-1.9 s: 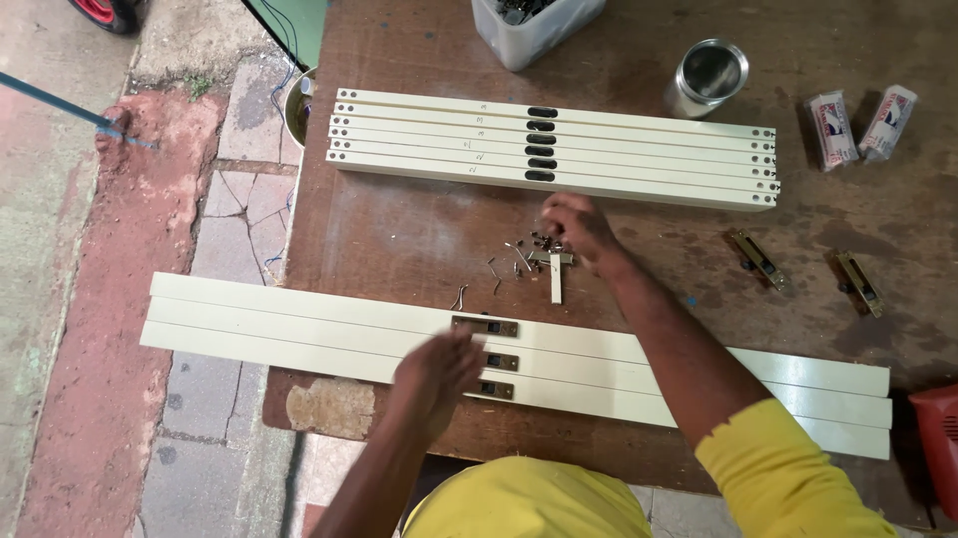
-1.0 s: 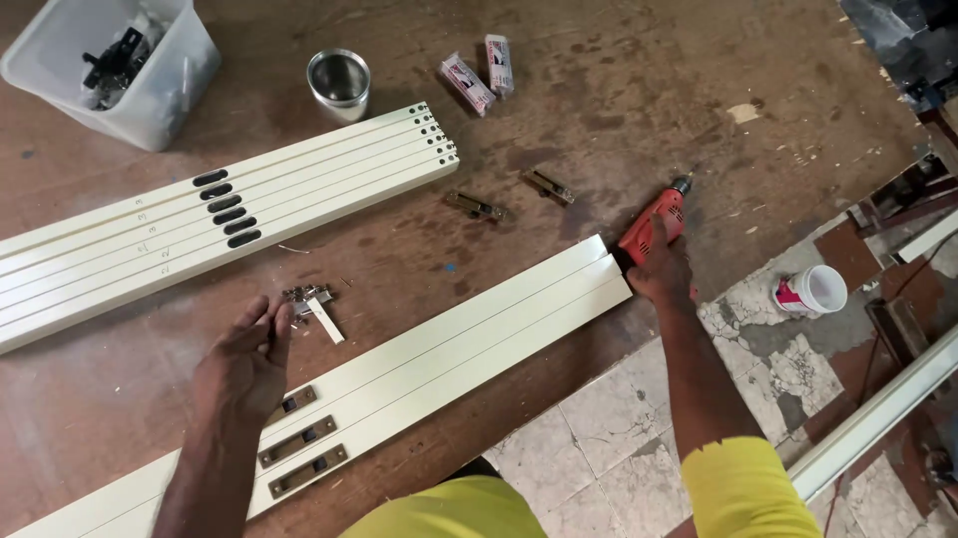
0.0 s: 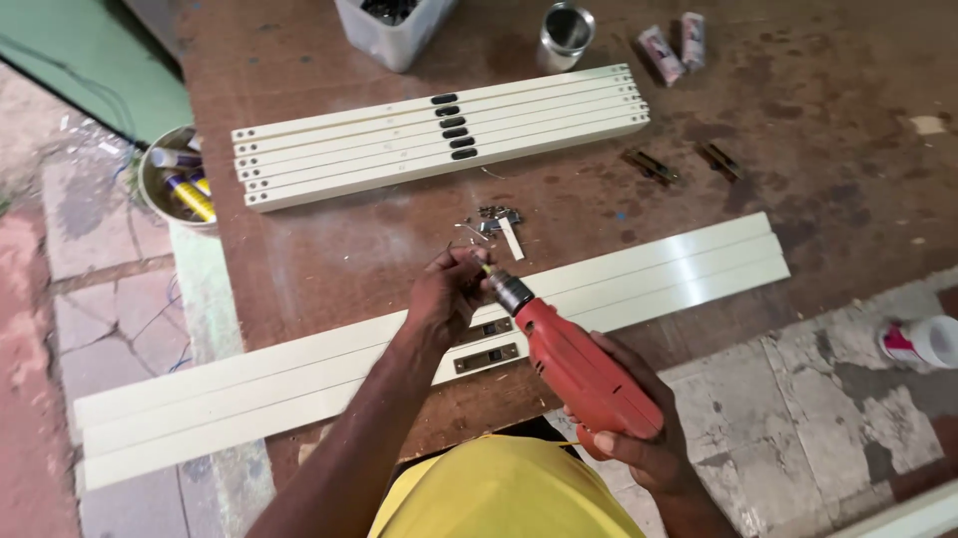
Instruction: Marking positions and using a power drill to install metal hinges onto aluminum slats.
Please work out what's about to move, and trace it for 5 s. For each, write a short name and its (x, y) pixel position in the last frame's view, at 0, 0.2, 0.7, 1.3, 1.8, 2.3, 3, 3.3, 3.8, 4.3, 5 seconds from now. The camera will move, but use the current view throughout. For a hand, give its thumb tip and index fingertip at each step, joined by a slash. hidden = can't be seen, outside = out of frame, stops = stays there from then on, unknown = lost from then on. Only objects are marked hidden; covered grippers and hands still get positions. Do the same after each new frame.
red power drill: (581, 371) (573, 373) (589, 373) (589, 372) (636, 353) (571, 342) (527, 337) (525, 334) (497, 318) (506, 328) (476, 306)
left hand: (471, 252)/(479, 250) (458, 243)/(476, 247) (451, 232)/(473, 244) (466, 239)/(483, 249) (441, 302)/(431, 293) (470, 325)/(466, 315) (473, 326)/(468, 317) (475, 326)/(469, 319) (479, 329)/(475, 322) (477, 328)/(473, 323) (476, 320)/(471, 317)
right hand: (607, 441)/(598, 334) (595, 444)/(592, 340) (612, 437)/(598, 331) (611, 432)/(605, 329) (653, 410)/(649, 315) (591, 390)/(573, 314) (542, 381)/(527, 316) (539, 377)/(522, 314) (521, 353)/(486, 300) (530, 374)/(473, 313) (511, 339)/(472, 290)

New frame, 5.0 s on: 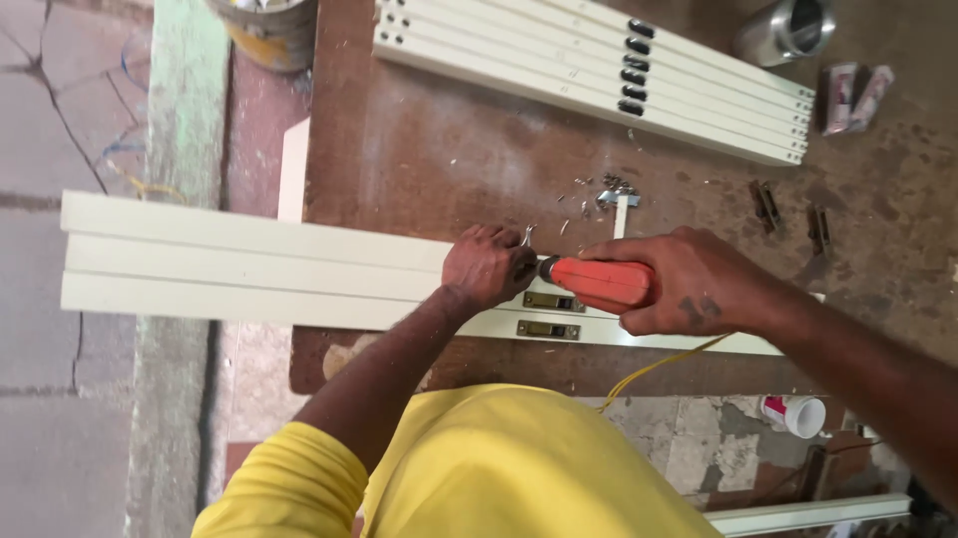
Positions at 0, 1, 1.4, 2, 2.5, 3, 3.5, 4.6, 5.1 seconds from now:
red power drill: (600, 281) (725, 385) (728, 384) (683, 390) (685, 393) (711, 383) (672, 346) (654, 313) (649, 304)
left hand: (533, 271)/(525, 264) (567, 222)/(562, 236) (549, 232)/(545, 240) (567, 232)/(571, 252) (585, 235)/(587, 255) (566, 258)/(555, 238) (554, 265)/(551, 256) (554, 269)/(540, 254) (548, 271)/(541, 257)
right hand: (630, 333)/(587, 256) (757, 435)/(739, 359) (731, 440)/(754, 367) (690, 448)/(708, 372) (688, 450)/(710, 376) (708, 434)/(736, 368) (671, 393)/(689, 328) (662, 363)/(665, 291) (667, 358)/(638, 279)

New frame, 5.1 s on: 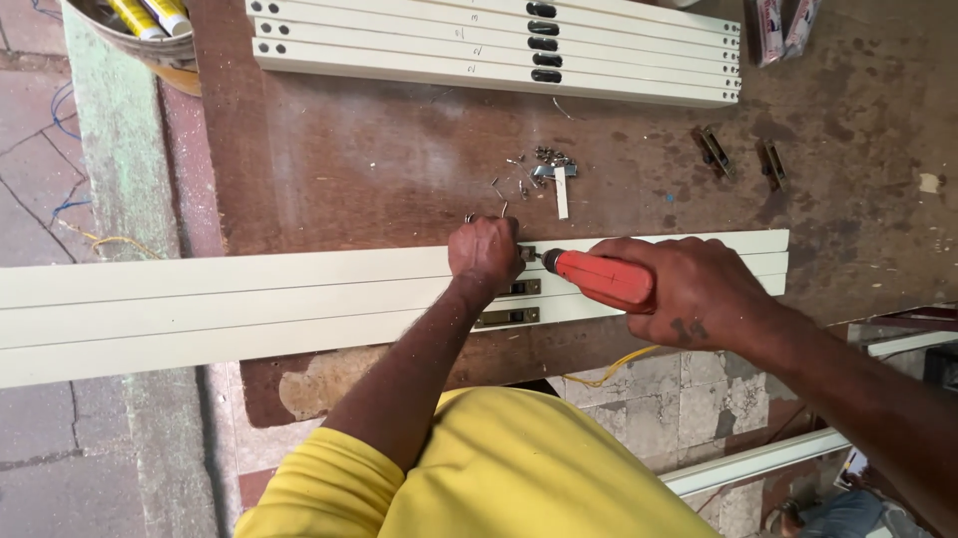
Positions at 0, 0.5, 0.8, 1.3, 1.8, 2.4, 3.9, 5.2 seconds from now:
red power drill: (603, 276) (594, 270) (600, 256) (676, 310) (668, 367) (673, 368) (672, 364) (659, 376)
left hand: (516, 256)/(507, 243) (513, 256)/(506, 244) (512, 252)/(505, 241) (491, 219)/(486, 208) (507, 242)/(515, 248) (488, 234)/(497, 228) (512, 245)/(514, 236) (518, 268)/(524, 275)
right hand: (628, 329)/(590, 252) (621, 315)/(584, 243) (632, 303)/(598, 235) (672, 357)/(696, 284) (662, 418)/(685, 343) (668, 416)/(689, 346) (667, 409)/(688, 343) (664, 424)/(678, 352)

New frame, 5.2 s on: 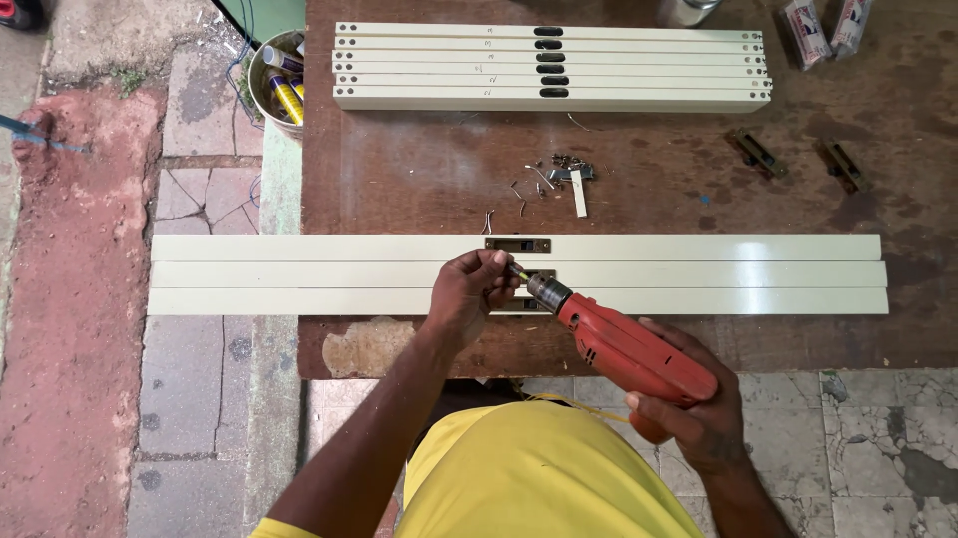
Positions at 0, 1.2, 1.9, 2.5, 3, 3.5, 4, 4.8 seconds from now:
red power drill: (630, 350) (582, 310) (564, 297) (520, 274) (503, 270) (507, 262) (703, 336) (681, 340)
left hand: (498, 253)/(506, 263) (502, 285)/(500, 279) (501, 284)/(499, 278) (505, 284)/(499, 280) (503, 284)/(495, 283) (499, 280)/(492, 277) (451, 269)/(459, 253) (490, 257)/(499, 265)
right hand: (639, 402)/(650, 327) (591, 353)/(590, 286) (576, 340)/(572, 273) (552, 300)/(508, 258) (538, 295)/(487, 256) (546, 290)/(502, 242) (696, 368)/(718, 316) (676, 378)/(698, 322)

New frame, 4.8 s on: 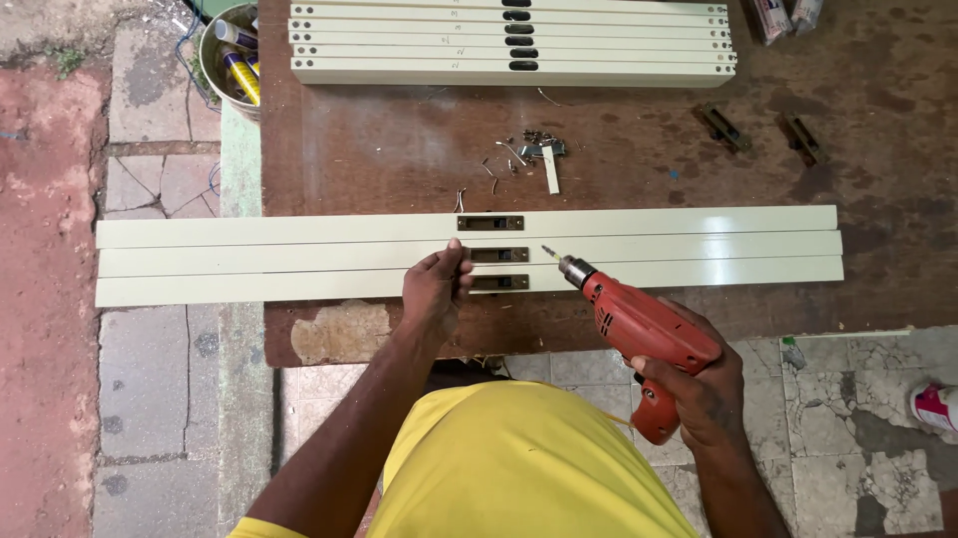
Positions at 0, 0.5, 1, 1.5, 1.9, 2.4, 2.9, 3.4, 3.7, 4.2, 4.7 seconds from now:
red power drill: (644, 326) (633, 338) (620, 340) (633, 342) (639, 350) (656, 330) (612, 308) (605, 297) (583, 264) (556, 260) (556, 255)
left hand: (455, 247)/(465, 254) (470, 243)/(489, 252) (484, 243)/(499, 258) (511, 239)/(520, 256) (518, 244)/(530, 254) (514, 274)/(515, 263) stops
right hand: (638, 363)/(660, 307) (635, 380)/(651, 315) (627, 388)/(637, 318) (634, 390)/(655, 323) (637, 395)/(663, 328) (651, 374)/(676, 312) (618, 353)/(624, 284) (611, 338)/(615, 275) (602, 309)/(590, 238) (587, 289)/(540, 240) (585, 286)/(551, 225)

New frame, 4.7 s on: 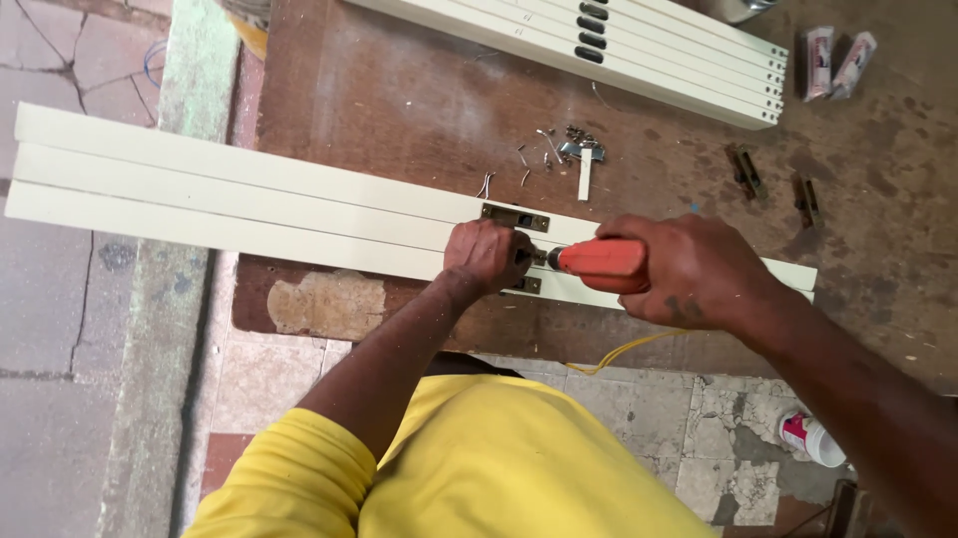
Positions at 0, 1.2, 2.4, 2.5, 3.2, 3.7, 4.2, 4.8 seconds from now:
red power drill: (602, 263) (682, 356) (650, 375) (658, 379) (681, 366) (616, 355) (591, 341) (573, 311)
left hand: (527, 259)/(527, 252) (504, 251)/(510, 238) (528, 250)/(522, 238) (529, 250)/(523, 233) (487, 282)/(489, 271) (488, 289)/(491, 276) stops
right hand: (627, 303)/(604, 229) (684, 399)/(704, 335) (649, 424)/(672, 353) (657, 427)/(680, 355) (678, 413)/(700, 350) (620, 402)/(633, 326) (600, 389)/(600, 312) (594, 352)/(567, 274)

